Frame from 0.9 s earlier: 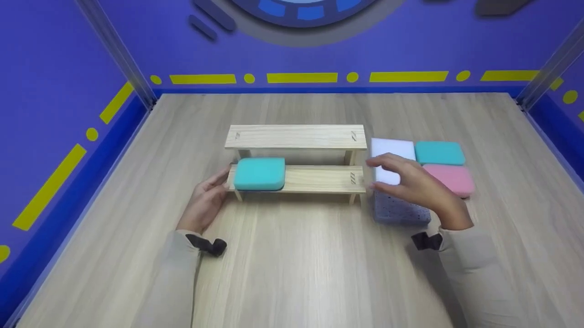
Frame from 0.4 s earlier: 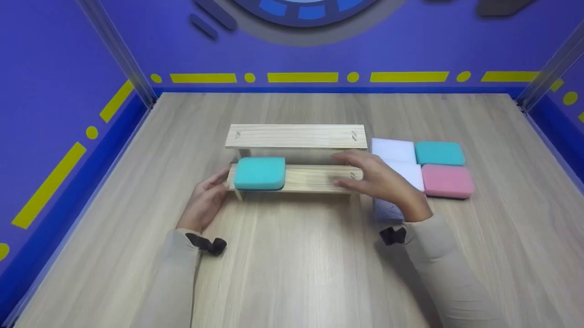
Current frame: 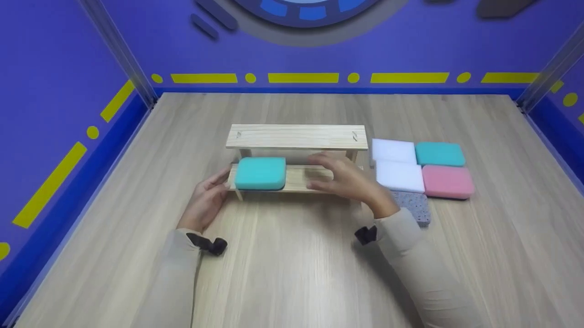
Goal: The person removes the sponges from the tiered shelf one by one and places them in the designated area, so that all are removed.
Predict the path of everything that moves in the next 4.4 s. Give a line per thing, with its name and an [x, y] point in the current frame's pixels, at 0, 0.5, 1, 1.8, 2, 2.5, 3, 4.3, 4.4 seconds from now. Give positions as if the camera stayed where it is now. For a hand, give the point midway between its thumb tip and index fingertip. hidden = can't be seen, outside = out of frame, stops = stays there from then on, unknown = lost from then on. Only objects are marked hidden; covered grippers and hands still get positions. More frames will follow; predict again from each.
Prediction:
teal sponge: [261, 173] [261, 173] [261, 173] [273, 176] [278, 178] [301, 180] [346, 178] [441, 193] [445, 194]
right hand: [309, 176] [284, 175] [275, 176] [287, 179] [294, 180] [316, 182] [361, 180] [456, 198] [460, 200]

